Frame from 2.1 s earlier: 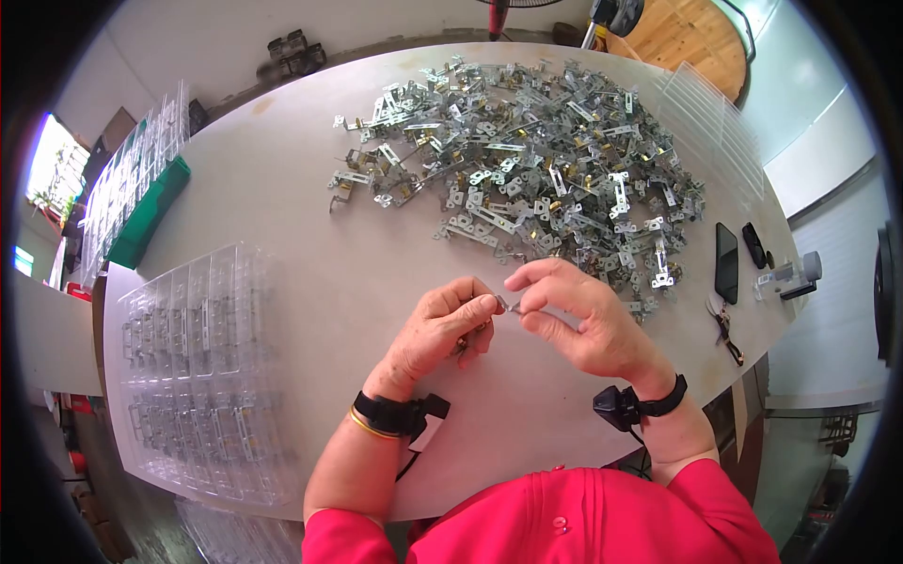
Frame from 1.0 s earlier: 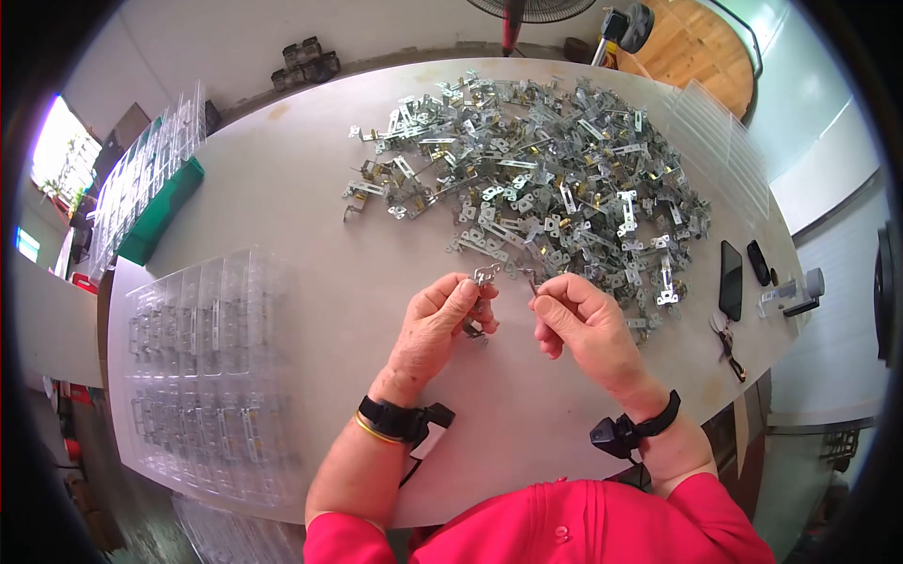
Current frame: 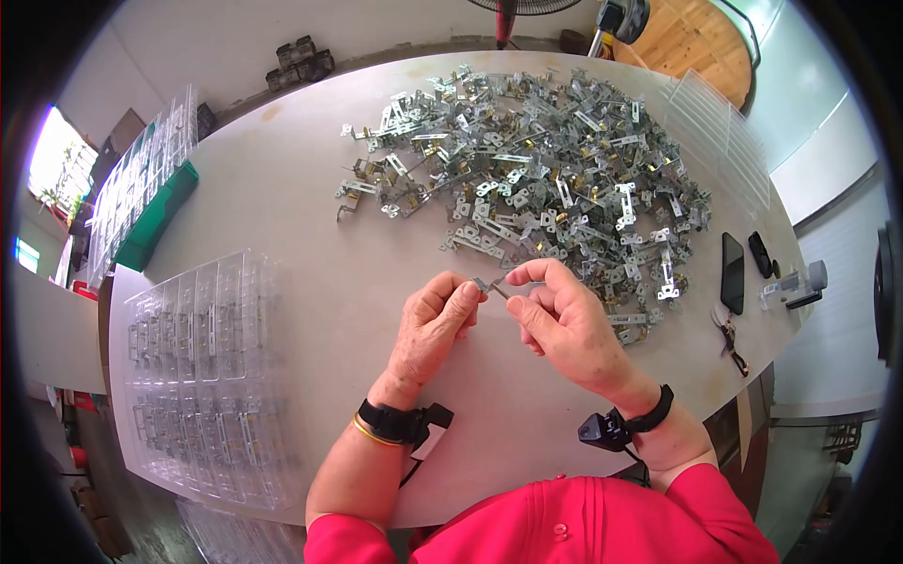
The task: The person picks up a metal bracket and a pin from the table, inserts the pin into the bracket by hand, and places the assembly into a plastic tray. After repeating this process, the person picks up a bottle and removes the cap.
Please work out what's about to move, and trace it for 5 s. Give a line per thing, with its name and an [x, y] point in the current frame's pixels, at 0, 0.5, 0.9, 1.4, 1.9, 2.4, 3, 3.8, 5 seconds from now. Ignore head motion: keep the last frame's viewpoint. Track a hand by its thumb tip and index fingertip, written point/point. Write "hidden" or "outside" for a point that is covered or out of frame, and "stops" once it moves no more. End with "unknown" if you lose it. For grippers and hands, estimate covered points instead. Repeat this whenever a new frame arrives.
metal bracket: [478, 292] [486, 304] [498, 312] [476, 300] [505, 308] [509, 324] [493, 316] [505, 287] [516, 291]
thin metal pin: [502, 293] [499, 291] [519, 273] [510, 291] [506, 290] [522, 277] [520, 295] [523, 293] [549, 264]
left hand: [473, 284]/[481, 302] [496, 301]/[488, 312] [503, 311]/[496, 320] [473, 282]/[485, 305] [500, 309]/[495, 318] [516, 334]/[501, 331] [511, 320]/[497, 311] [502, 305]/[492, 295] [502, 310]/[500, 308]
right hand: [514, 303]/[514, 287] [512, 300]/[507, 301] [525, 281]/[522, 283] [520, 298]/[519, 305] [530, 296]/[515, 299] [529, 287]/[523, 284] [529, 300]/[521, 302] [536, 301]/[534, 296] [555, 280]/[550, 283]

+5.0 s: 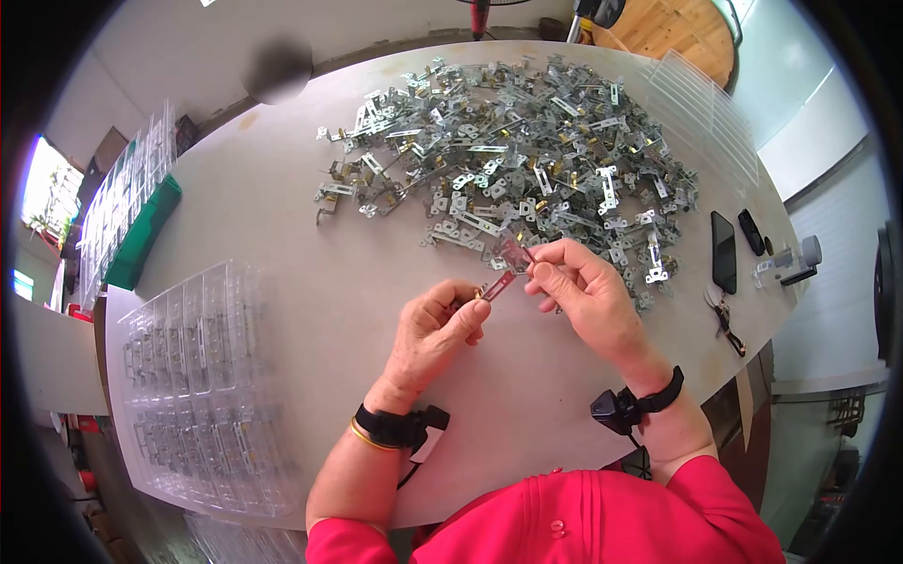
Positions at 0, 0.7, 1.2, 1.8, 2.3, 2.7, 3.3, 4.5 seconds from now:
metal bracket: [498, 283] [495, 307] [486, 270] [210, 330] [218, 312] [225, 322] stops
thin metal pin: [528, 254] [518, 272] [561, 244] [485, 357] [489, 360] [489, 358] [490, 355] [492, 346]
empty clear plastic tray: [247, 541] [247, 541] [247, 541] [247, 541] [247, 541] [247, 541] [247, 541] outside
left hand: [482, 304]/[482, 302] [498, 317]/[491, 295] [477, 297]/[467, 285] [210, 352]/[206, 347] [212, 329]/[208, 330] [220, 330]/[214, 332] [137, 443]/[139, 448] outside
right hand: [535, 270]/[531, 274] [534, 269]/[526, 270] [563, 259]/[549, 257] [499, 360]/[499, 367] [504, 361]/[502, 367] unknown

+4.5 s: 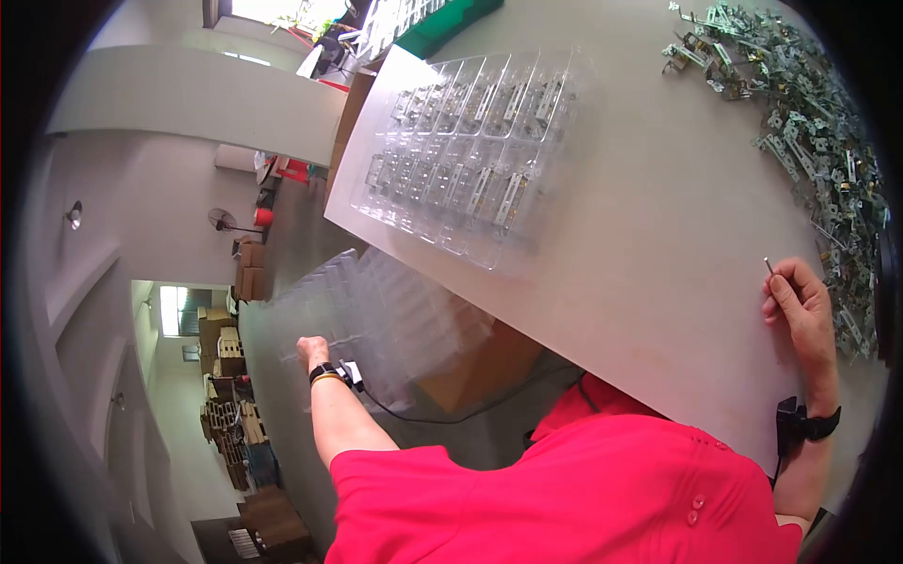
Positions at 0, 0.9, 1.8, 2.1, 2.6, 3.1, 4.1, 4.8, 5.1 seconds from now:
thin metal pin: [769, 266] [768, 272] [768, 272] [768, 272] [798, 264] [842, 333] hidden hidden hidden
empty clear plastic tray: [333, 324] [460, 133] [453, 133] stops
left hand: [313, 340]/[312, 341] [408, 116]/[402, 116] [420, 119]/[412, 124] [423, 116]/[412, 128] [633, 147]/[630, 124] [766, 323]/[774, 304] [764, 317]/[769, 303] stops
right hand: [775, 277]/[770, 283] [778, 282]/[774, 288] [779, 284]/[774, 290] [779, 285]/[775, 291] [809, 288]/[807, 285] [848, 352]/[851, 350] [832, 345]/[843, 351] unknown

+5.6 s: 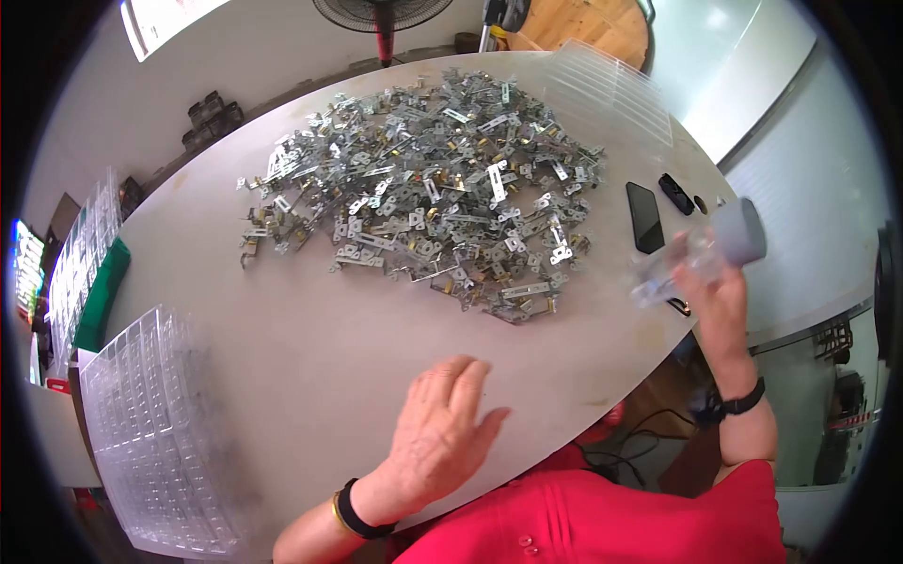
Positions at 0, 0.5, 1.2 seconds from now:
clear plastic bottle: [680, 266] [363, 389] [408, 272]
gray bottle cap: [738, 233] [318, 338] hidden
left hand: [493, 411]/[481, 362] [431, 369]/[330, 315] [429, 328]/[388, 253]
right hand: [679, 269]/[687, 236] [354, 453]/[327, 309] [643, 76]/[488, 44]

